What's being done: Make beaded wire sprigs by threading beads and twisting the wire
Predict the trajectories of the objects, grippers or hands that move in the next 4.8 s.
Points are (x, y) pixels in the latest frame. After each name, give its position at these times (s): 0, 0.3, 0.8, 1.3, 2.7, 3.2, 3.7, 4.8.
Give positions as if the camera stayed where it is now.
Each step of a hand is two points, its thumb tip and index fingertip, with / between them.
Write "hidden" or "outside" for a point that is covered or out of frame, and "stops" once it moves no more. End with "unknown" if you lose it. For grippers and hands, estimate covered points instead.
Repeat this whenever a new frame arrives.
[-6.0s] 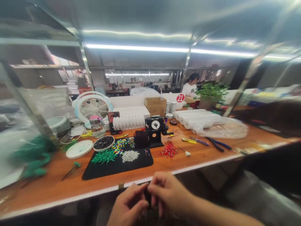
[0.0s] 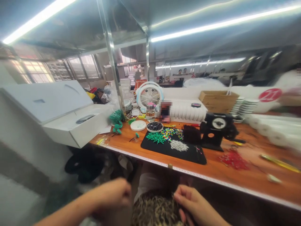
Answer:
green beaded sprig: (137, 135) (136, 135) (170, 165) (171, 173) (169, 172) (169, 174) (174, 182) (164, 175)
left hand: (134, 182)/(131, 185) (136, 136)/(133, 136) (176, 169)/(173, 169) (182, 177)/(177, 181) (179, 174)/(173, 182) (178, 174)/(174, 182) (181, 186)/(178, 187) (173, 175)/(171, 181)
right hand: (173, 192)/(177, 202) (176, 191)/(179, 200) (191, 177)/(187, 183) (188, 175)/(187, 185) (184, 180)/(187, 192) (184, 180)/(185, 190) (180, 178)/(184, 189) (184, 181)/(187, 192)

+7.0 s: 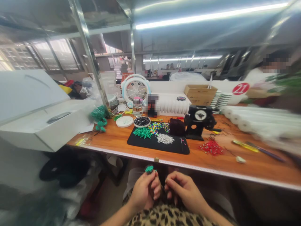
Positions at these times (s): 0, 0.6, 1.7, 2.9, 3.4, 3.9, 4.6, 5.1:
green beaded sprig: (149, 169) (153, 171) (157, 177) (116, 158) (155, 177) (147, 177) (154, 180) (154, 183)
left hand: (156, 171)/(157, 177) (160, 173)/(159, 179) (162, 178)/(157, 183) (124, 152)/(123, 156) (161, 173)/(167, 176) (152, 171)/(157, 170) (165, 181)/(167, 187) (163, 179)/(160, 188)
right hand: (166, 178)/(167, 186) (166, 175)/(166, 182) (162, 190)/(167, 200) (182, 188)/(190, 198) (160, 191)/(166, 199) (162, 195)/(170, 201) (163, 187)/(168, 197) (160, 198)/(162, 205)

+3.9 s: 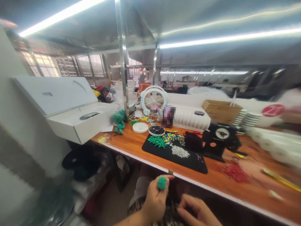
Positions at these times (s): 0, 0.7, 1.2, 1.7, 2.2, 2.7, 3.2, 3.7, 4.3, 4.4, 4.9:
green beaded sprig: (162, 183) (169, 188) (170, 190) (145, 163) (158, 183) (157, 147) (156, 142) (173, 159) (179, 176) (177, 177) (164, 169)
left hand: (168, 179)/(172, 180) (181, 191)/(182, 199) (180, 189)/(175, 198) (152, 162)/(148, 169) (165, 184)/(166, 190) (158, 152)/(158, 152) (156, 145)/(155, 147) (172, 162)/(171, 163) (180, 176)/(180, 175) (181, 176)/(182, 176) (178, 172)/(175, 179)
right hand: (177, 206)/(185, 216) (179, 197)/(182, 211) (176, 207)/(176, 217) unknown

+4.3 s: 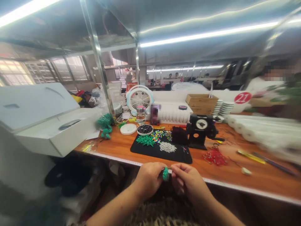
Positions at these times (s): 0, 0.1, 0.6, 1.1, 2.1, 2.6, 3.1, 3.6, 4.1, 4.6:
green beaded sprig: (166, 174) (163, 175) (150, 170) (159, 180) (153, 181) (154, 181) (154, 181) (155, 181) (152, 181) (156, 181)
left hand: (166, 174)/(167, 172) (166, 174)/(168, 173) (163, 171)/(162, 178) (170, 187)/(165, 191) (166, 181)/(166, 194) (166, 182)/(163, 199) (166, 182)/(162, 197) (168, 182)/(165, 197) (165, 180)/(160, 199) (166, 182)/(165, 188)
right hand: (171, 165)/(173, 176) (172, 167)/(174, 178) (171, 176)/(172, 187) (167, 184)/(170, 193) (172, 181)/(171, 190) (172, 182)/(173, 192) (174, 181)/(173, 189) (167, 178)/(167, 190) (166, 188)/(170, 197) (170, 185)/(170, 194)

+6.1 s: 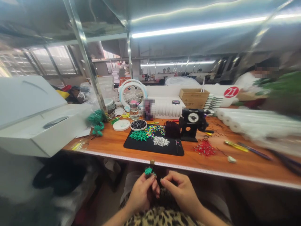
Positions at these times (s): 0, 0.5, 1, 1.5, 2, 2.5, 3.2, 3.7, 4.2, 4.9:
green beaded sprig: (148, 172) (150, 173) (150, 172) (154, 176) (151, 175) (146, 173) (151, 174) (153, 174) (147, 170) (149, 171)
left hand: (157, 175)/(153, 184) (156, 175)/(154, 184) (155, 173)/(154, 183) (159, 177)/(156, 185) (156, 177)/(152, 183) (151, 173)/(148, 182) (159, 177)/(158, 178) (159, 178)/(158, 180) (154, 173)/(150, 182) (153, 175)/(149, 183)
right hand: (162, 179)/(164, 189) (163, 175)/(164, 186) (163, 178)/(165, 187) (159, 177)/(160, 188) (160, 185)/(163, 195) (160, 186)/(162, 195) (163, 172)/(164, 179) (159, 172)/(161, 180) (167, 186)/(170, 188) (166, 186)/(170, 189)

